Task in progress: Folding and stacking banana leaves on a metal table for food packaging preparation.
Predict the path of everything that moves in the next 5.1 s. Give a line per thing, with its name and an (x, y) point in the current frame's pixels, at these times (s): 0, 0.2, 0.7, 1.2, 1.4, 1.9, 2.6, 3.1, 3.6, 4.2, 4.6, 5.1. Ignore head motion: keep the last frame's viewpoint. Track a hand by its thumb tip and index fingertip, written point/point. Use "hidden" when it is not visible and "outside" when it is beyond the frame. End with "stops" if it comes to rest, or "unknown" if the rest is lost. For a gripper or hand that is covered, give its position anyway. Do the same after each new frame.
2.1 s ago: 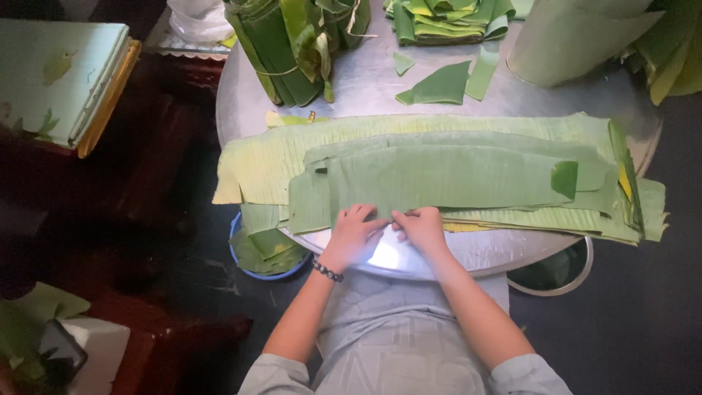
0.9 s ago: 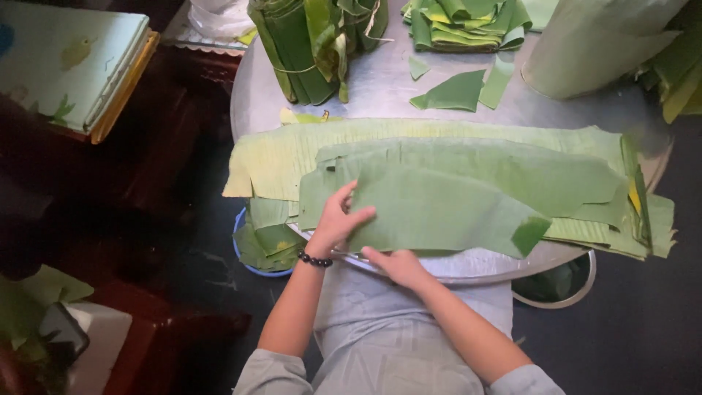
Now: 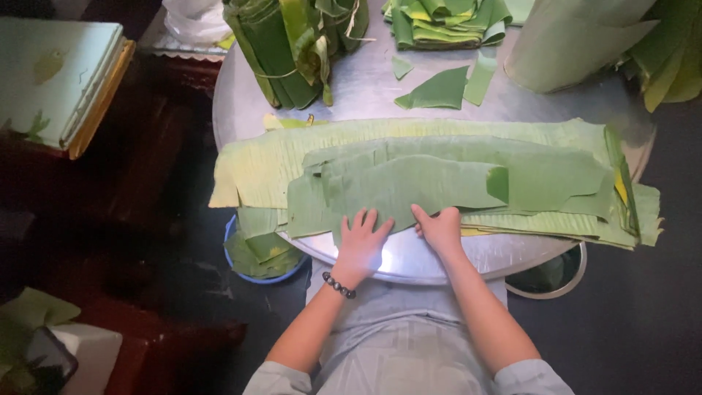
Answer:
short tapered banana leaf: (417, 189) (418, 190) (417, 191) (415, 186) (415, 186) (415, 186) (415, 186) (415, 186) (415, 185) (401, 185) (408, 186) (410, 185)
small banana leaf tip: (498, 183) (500, 180) (498, 163) (484, 163) (483, 159) (540, 203) (697, 326) (536, 175) (445, 90) stops
right hand: (415, 208)/(419, 225) (434, 199)/(438, 212) (495, 187)/(512, 170) (476, 177)/(493, 153) (491, 177)/(495, 159) (540, 153)/(542, 148) (679, 319)/(674, 319) (482, 147)/(493, 134) (482, 177)/(507, 156) (430, 193)/(438, 194) (438, 202)/(443, 203) (420, 209)/(441, 200)

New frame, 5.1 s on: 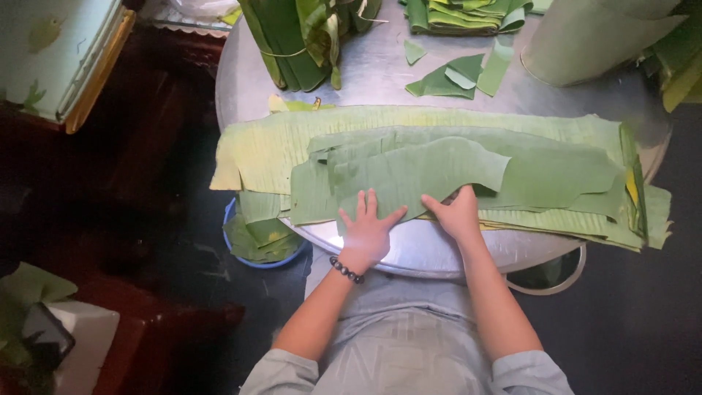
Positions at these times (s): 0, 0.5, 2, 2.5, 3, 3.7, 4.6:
short tapered banana leaf: (421, 176) (419, 175) (376, 192) (455, 193) (560, 283) (653, 294) hidden
narrow banana leaf strip: hidden hidden hidden hidden hidden (418, 221) (404, 186)
left hand: (383, 232)/(404, 211) (379, 235)/(406, 211) (358, 207)/(332, 174) (417, 253)/(427, 236) (486, 282)/(476, 256) (435, 229)/(453, 229) (434, 166)/(419, 186)
right hand: (426, 200)/(448, 191) (429, 211)/(447, 201) (419, 212)/(425, 175) (458, 232)/(467, 202) (540, 294)/(536, 282) (626, 311)/(638, 310) (539, 297)/(567, 301)

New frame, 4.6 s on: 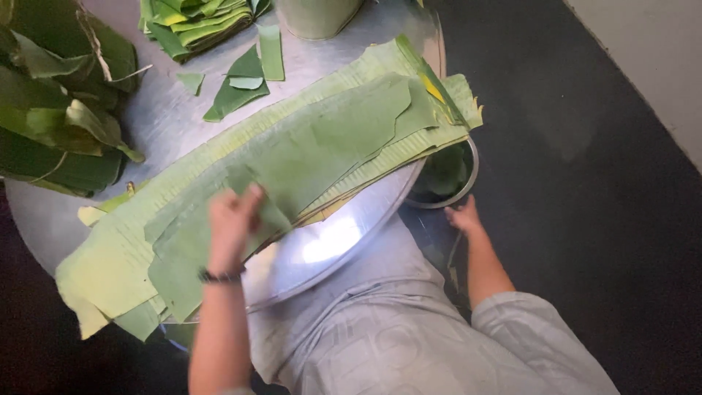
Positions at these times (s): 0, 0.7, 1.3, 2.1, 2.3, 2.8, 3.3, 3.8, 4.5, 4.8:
long green banana leaf: (285, 176) (285, 176) (285, 176) (309, 167) (313, 163) (317, 154) (308, 167) (338, 151) (402, 218) (435, 252)
narrow banana leaf strip: (263, 208) (190, 114) stops
left hand: (256, 185)/(259, 209) (291, 235)/(270, 203) (262, 244)/(256, 220) (150, 262)/(141, 252) (138, 268)/(129, 259) (269, 264)/(259, 241) (268, 267)/(253, 245) (250, 233)/(231, 215) (255, 227)/(256, 203) (256, 227)/(257, 202)
right hand: (446, 209)/(469, 197) (450, 258)/(453, 254) (413, 244)/(413, 231) (255, 268)/(244, 272) (264, 221)/(265, 229) (271, 215)/(281, 217) (261, 230)/(270, 205) (309, 210)/(316, 200) (368, 272)/(372, 290) (422, 289)/(427, 303)

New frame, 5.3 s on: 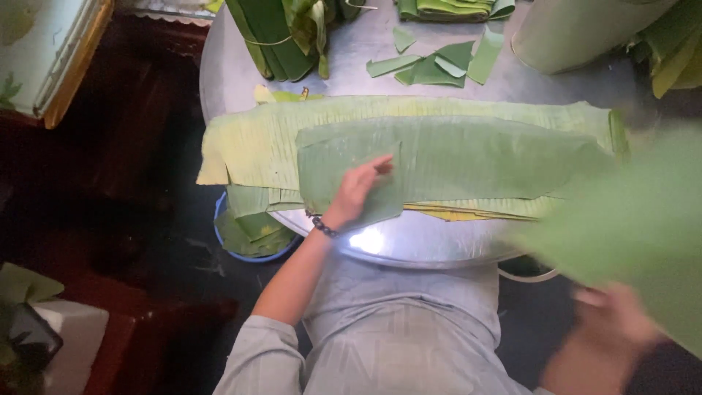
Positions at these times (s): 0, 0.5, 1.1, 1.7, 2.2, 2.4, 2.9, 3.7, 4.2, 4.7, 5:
long green banana leaf: (636, 230) (447, 192) (456, 190) (459, 210) (548, 198) (508, 165) (508, 195) stops
left hand: (371, 171)/(390, 155) (354, 197)/(329, 162) (372, 225)/(403, 202) (366, 203)/(391, 184) (360, 194)/(383, 181) (365, 194)/(383, 179) (408, 196)/(415, 174) (407, 195)/(416, 175) (407, 195)/(417, 177) (370, 183)/(371, 148) (365, 176)/(369, 153)
right hand: (551, 293)/(538, 283) (388, 213)/(403, 196) (410, 196)/(425, 189) (429, 212)/(451, 195) (501, 223)/(510, 235) (449, 206)/(458, 215) (385, 252)/(381, 244) (390, 253)/(397, 252) (481, 252)/(492, 257) (403, 226)/(410, 218) (364, 221)/(366, 221)

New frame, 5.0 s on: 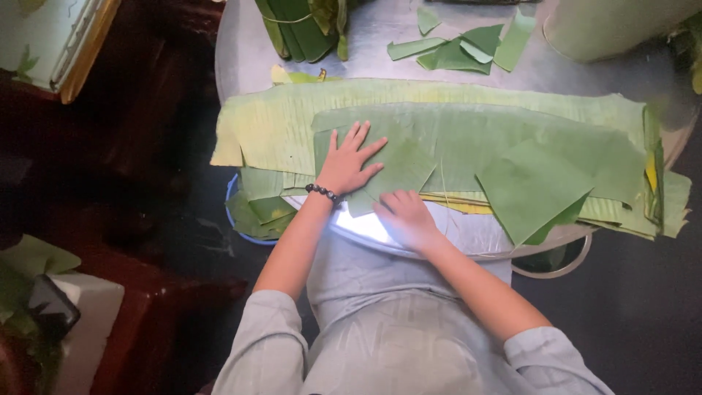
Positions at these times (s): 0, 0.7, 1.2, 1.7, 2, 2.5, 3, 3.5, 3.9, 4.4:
squarish banana leaf piece: (393, 167) (378, 143) (380, 144) (378, 145) (373, 141) (372, 139) (376, 140) (391, 129) stops
left hand: (382, 164)/(387, 140) (415, 171)/(425, 150) (416, 170)/(426, 151) (410, 168)/(422, 150) (404, 163)/(417, 145) (402, 162)/(413, 142) (417, 175)/(433, 161) (413, 177)/(435, 162) (410, 177)/(432, 163) (416, 189)/(426, 153)
right hand: (379, 210)/(381, 210) (399, 195)/(406, 199) (431, 190)/(435, 191) (403, 195)/(408, 196) (416, 186)/(417, 189) (402, 189)/(411, 194) (418, 178)/(425, 181) (441, 171)/(447, 174) (423, 175)/(427, 175) (466, 240)/(468, 239)

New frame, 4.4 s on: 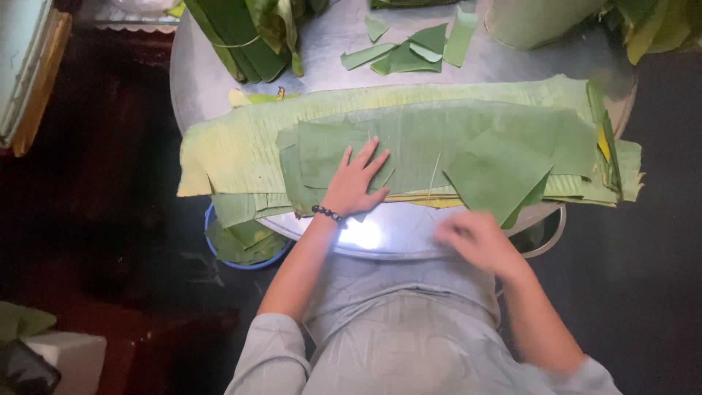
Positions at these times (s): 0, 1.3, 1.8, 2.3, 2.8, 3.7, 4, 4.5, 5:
long green banana leaf: (498, 176) (429, 150) (377, 163) (378, 130) (368, 139) (366, 141) (366, 141) (370, 140) (376, 143)
left hand: (386, 193)/(391, 156) (383, 115)/(400, 105) (350, 136)/(369, 132) (309, 139)/(319, 133) (386, 173)/(391, 150) (388, 177)/(396, 158) (388, 177)/(396, 159) (382, 188)/(388, 151) (363, 193)/(384, 177)
right hand: (440, 235)/(442, 234) (427, 226)/(427, 210) (423, 157)/(381, 162) (423, 104)/(444, 94) (336, 231)/(352, 226) (367, 238)/(372, 240) (420, 234)/(421, 236) (555, 307)/(556, 314) (477, 208)/(493, 187)

